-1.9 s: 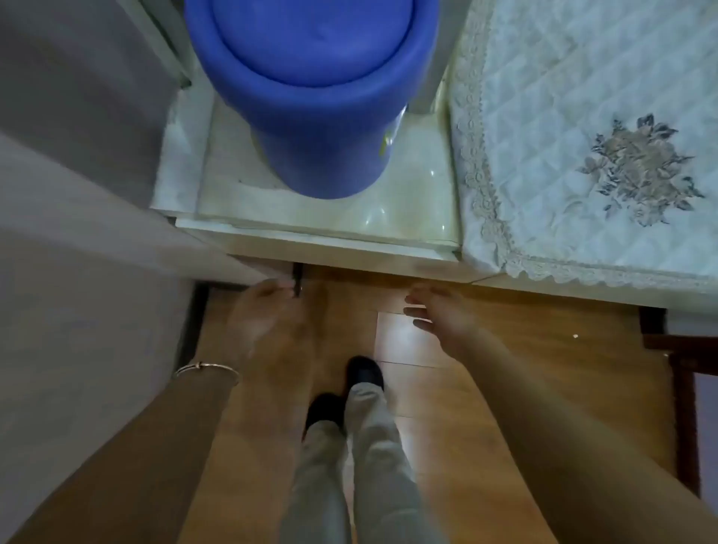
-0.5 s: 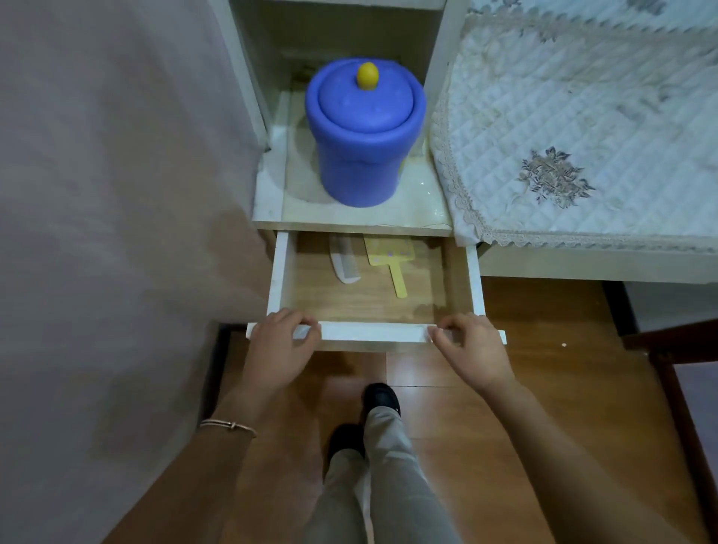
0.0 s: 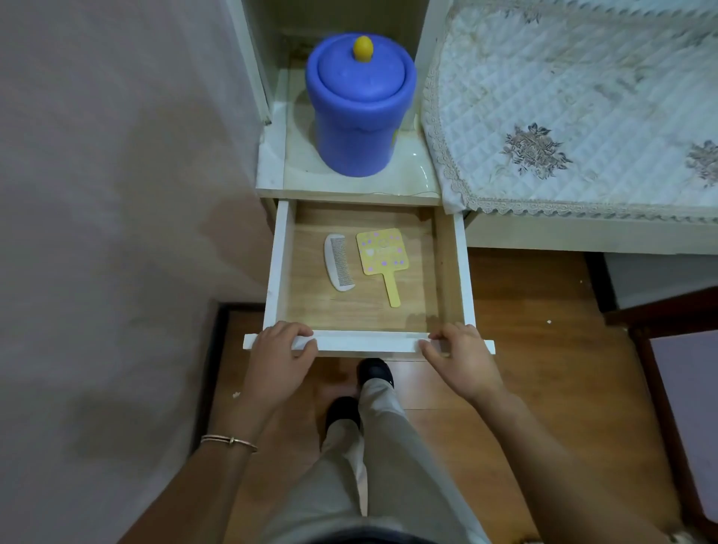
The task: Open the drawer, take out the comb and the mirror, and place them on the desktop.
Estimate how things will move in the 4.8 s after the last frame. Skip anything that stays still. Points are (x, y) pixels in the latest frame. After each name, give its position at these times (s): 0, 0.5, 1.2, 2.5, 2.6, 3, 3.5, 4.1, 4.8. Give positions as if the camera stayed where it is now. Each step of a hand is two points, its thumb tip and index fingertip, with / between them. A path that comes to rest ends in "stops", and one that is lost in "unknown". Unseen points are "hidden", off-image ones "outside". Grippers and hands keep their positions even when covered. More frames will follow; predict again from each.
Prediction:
small white drawer with wooden bottom: (369, 280) (362, 287) (362, 287) (362, 287) (362, 287) (362, 287) (368, 280) (365, 262) (353, 237)
white comb: (338, 262) (338, 262) (340, 261) (475, 125) stops
yellow hand mirror: (384, 257) (384, 257) (386, 251) (530, 119) stops
left hand: (313, 341)/(313, 337) (330, 299)/(331, 291) (343, 268)/(332, 264) (470, 121)/(465, 111) (469, 122)/(465, 112) (396, 228)/(402, 222) (299, 359)/(299, 332) (305, 283)/(306, 260) (308, 222)/(298, 187)
right hand: (422, 338)/(431, 338) (412, 301)/(410, 307) (389, 273)/(396, 276) (533, 139)/(538, 139) (530, 140)/(537, 138) (491, 238)/(490, 225) (435, 371)/(444, 351) (422, 301)/(440, 261) (424, 222)/(429, 186)

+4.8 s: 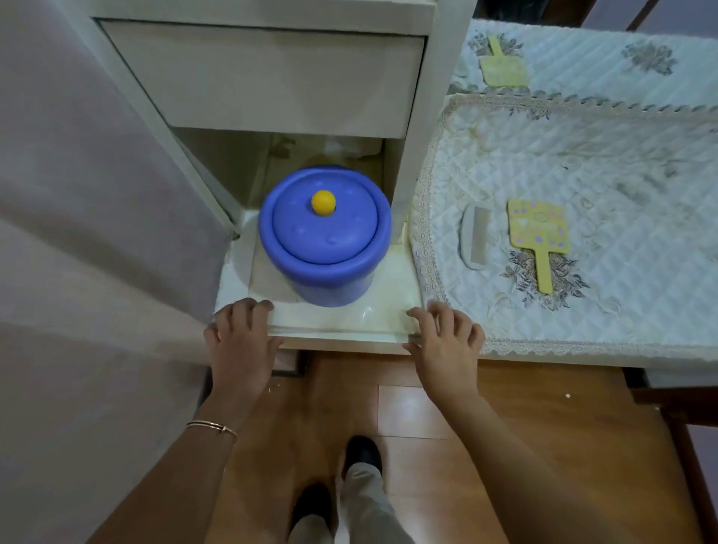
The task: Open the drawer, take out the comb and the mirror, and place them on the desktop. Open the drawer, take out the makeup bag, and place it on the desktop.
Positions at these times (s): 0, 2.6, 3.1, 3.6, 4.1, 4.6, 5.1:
small white drawer with wooden bottom: (337, 340) (308, 335) stops
wide white drawer: (595, 361) (595, 361) (595, 361) (600, 360) (610, 378) (659, 388) outside
right hand: (411, 351)/(416, 315) outside outside (675, 373)/(665, 366) (713, 416)/(696, 407) outside/(717, 375) outside

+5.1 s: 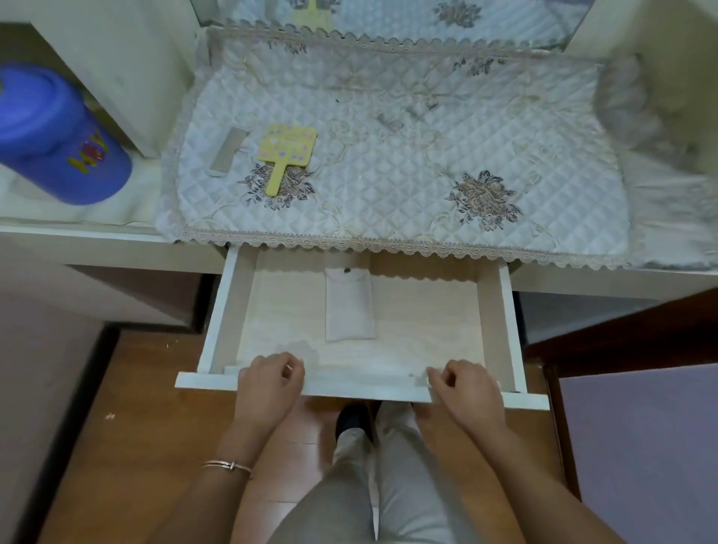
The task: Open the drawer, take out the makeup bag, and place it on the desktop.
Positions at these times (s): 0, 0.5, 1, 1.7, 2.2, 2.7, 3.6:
wide white drawer: (365, 331) (356, 357) (348, 331) (348, 331) (348, 331) (348, 331) (364, 289)
white makeup pouch: (350, 303) (350, 303) (321, 316) (330, 179) (358, 160) (363, 170) (363, 170)
left hand: (297, 360)/(298, 376) (294, 399)/(296, 414) (256, 376)/(261, 371) (263, 365)/(268, 360) (264, 347)/(268, 344) (272, 354)/(277, 347) (318, 303)/(305, 290)
right hand: (431, 368)/(445, 394) (424, 404)/(445, 430) (337, 349)/(372, 335) (347, 201)/(359, 197) (347, 201)/(375, 175) (374, 342)/(387, 343) (414, 323)/(423, 295)

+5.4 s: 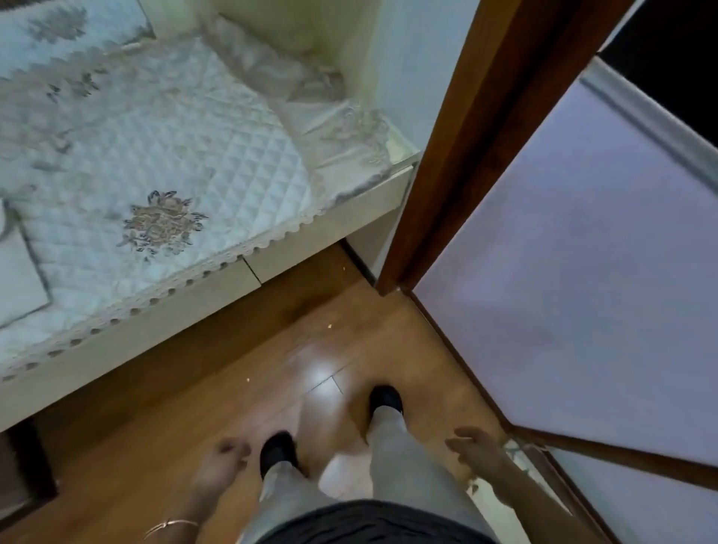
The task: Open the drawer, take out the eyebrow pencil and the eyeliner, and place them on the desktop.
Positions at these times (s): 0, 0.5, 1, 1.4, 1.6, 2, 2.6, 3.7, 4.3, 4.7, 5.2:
small white drawer with wooden bottom: (331, 228) (331, 228) (331, 228) (331, 228) (331, 228) (331, 228) (356, 222) (378, 259) (370, 266) stops
black eyeliner pen: hidden hidden hidden hidden hidden hidden hidden (366, 243) (358, 239) (354, 252) (216, 193)
thin silver eyebrow pencil: hidden hidden hidden hidden hidden hidden hidden (372, 232) (367, 236) (369, 239) (264, 156)
right hand: (445, 444)/(454, 436) (471, 336)/(468, 333) (442, 283)/(440, 285) (414, 249)/(411, 253) (380, 243)/(381, 250) (364, 229)/(363, 224) (398, 226)/(391, 222) (422, 278)/(443, 277) (373, 243)/(372, 244) (380, 258)/(382, 254) (278, 177)/(274, 167)

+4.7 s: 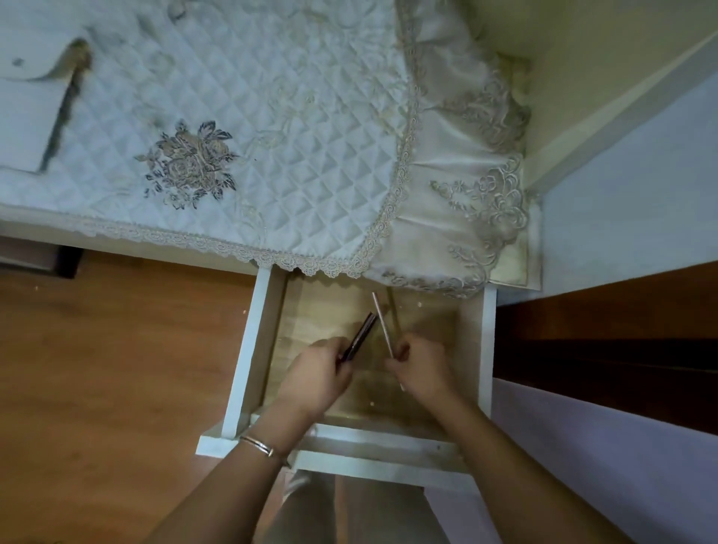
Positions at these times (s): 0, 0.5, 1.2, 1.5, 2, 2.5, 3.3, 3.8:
small white drawer with wooden bottom: (365, 376) (365, 376) (365, 376) (365, 376) (369, 365) (379, 306) (377, 284) (384, 281)
black eyeliner pen: (358, 339) (230, 186) (234, 145) stops
thin silver eyebrow pencil: (387, 338) (321, 178) (321, 149) stops
left hand: (348, 357)/(348, 351) (236, 201)/(231, 201) (255, 240)/(256, 230) (262, 423)/(276, 413) (256, 458)/(258, 444) (280, 314)/(288, 259) (288, 275)/(293, 239) (190, 490)/(194, 481)
right hand: (387, 360)/(391, 360) (322, 210)/(326, 194) (333, 220)/(329, 203) (395, 414)/(400, 408) (403, 466)/(412, 446) (411, 337)/(446, 271) (428, 279)/(442, 245) (347, 367)/(345, 345)

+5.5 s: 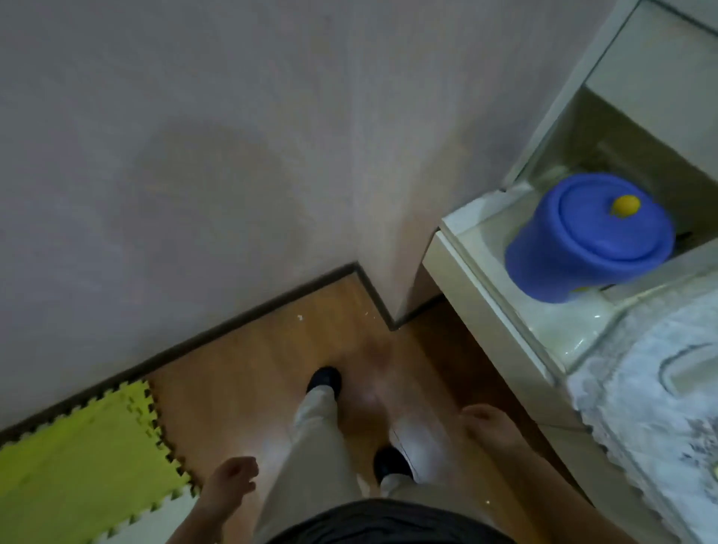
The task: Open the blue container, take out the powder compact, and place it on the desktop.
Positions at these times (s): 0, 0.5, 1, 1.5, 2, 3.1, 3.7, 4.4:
blue lid with yellow knob: (611, 218) (611, 218) (611, 218) (611, 218) (623, 211) (661, 294) stops
round white powder compact: hidden hidden hidden hidden hidden (597, 214) (707, 186) (698, 420)

